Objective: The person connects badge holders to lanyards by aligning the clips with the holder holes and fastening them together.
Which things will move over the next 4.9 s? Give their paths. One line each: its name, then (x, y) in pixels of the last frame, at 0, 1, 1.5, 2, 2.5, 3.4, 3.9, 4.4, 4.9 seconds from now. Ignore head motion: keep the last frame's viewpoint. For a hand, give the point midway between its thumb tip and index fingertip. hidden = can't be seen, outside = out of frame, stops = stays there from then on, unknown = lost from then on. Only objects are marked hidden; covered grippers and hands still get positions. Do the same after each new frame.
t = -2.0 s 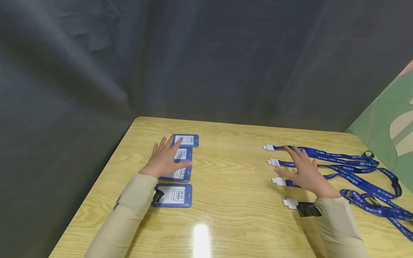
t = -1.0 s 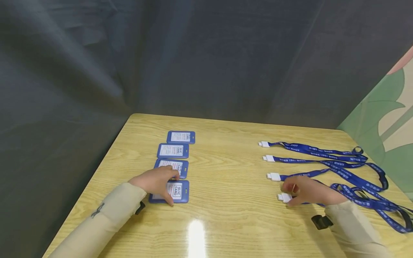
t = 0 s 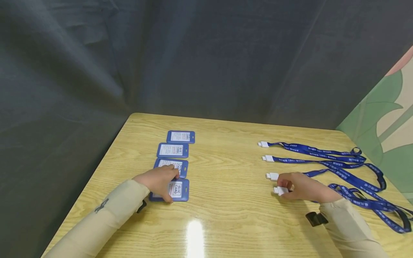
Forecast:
blue lanyard with white clip: (358, 201) (356, 202) (356, 203) (355, 204) (353, 204) (349, 206) (348, 206) stops
right hand: (283, 194) (274, 189) (271, 186) (269, 184) (264, 183) (262, 182) (260, 183) (259, 183) (257, 184)

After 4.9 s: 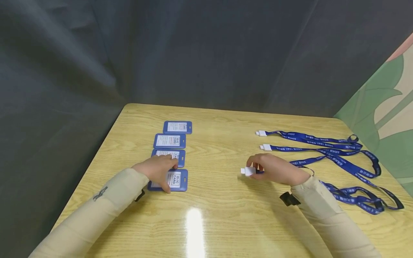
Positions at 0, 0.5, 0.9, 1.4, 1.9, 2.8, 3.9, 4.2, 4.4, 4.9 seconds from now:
blue lanyard with white clip: (342, 196) (341, 195) (339, 195) (338, 196) (335, 196) (330, 196) (324, 195) (323, 196) stops
right hand: (254, 174) (252, 174) (250, 175) (248, 175) (247, 176) (242, 176) (236, 177) (234, 177) (233, 178) (230, 178)

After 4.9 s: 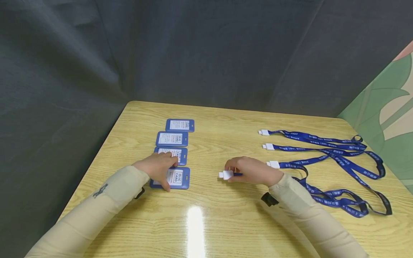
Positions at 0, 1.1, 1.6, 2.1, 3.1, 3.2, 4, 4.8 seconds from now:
blue lanyard with white clip: (322, 196) (317, 197) (315, 197) (312, 197) (308, 197) (307, 197) (304, 196) (302, 196)
right hand: (231, 177) (226, 180) (225, 181) (222, 182) (217, 182) (217, 182) (214, 180) (209, 181)

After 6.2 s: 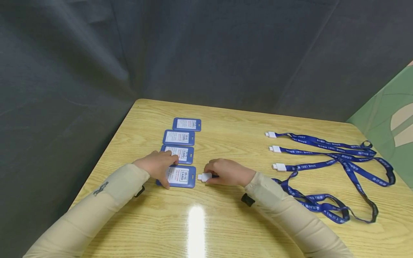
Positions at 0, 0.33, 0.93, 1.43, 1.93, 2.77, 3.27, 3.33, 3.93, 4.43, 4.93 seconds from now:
blue lanyard with white clip: (304, 200) (303, 200) (301, 199) (300, 199) (300, 199) (298, 197) (297, 197) (297, 197) (268, 183) stops
left hand: (178, 177) (178, 178) (178, 178) (179, 177) (179, 177) (181, 177) (180, 176) (180, 177) (178, 179) (184, 155) (184, 147)
right hand: (210, 180) (210, 181) (207, 181) (207, 180) (206, 180) (206, 182) (208, 178) (211, 175) (278, 158) (284, 168) (284, 168)

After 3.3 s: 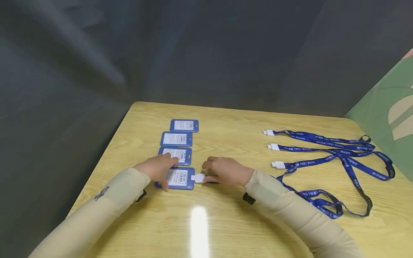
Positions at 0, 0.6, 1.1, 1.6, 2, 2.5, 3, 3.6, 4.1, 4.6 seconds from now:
blue lanyard with white clip: (297, 194) (267, 181) stops
blue lanyard with white clip: (341, 158) (341, 158) (345, 160) (344, 160) (344, 160) (341, 160) (338, 160) (335, 161) stops
left hand: (178, 179) (177, 180) (181, 157) (182, 149) (180, 150) (180, 152) stops
right hand: (209, 176) (276, 156) (283, 166) (283, 166) (284, 161) (282, 155) (280, 153) (277, 153) (276, 153) (273, 153)

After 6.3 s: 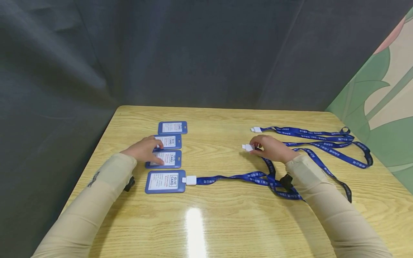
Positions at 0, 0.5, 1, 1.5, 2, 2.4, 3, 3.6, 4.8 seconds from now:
blue lanyard with white clip: (313, 156) (312, 155) (312, 156) (311, 155) (311, 155) (310, 156) (309, 156) (308, 156) (302, 157)
right hand: (255, 151) (254, 151) (253, 151) (252, 151) (251, 150) (250, 150) (248, 150) (246, 150) (239, 149)

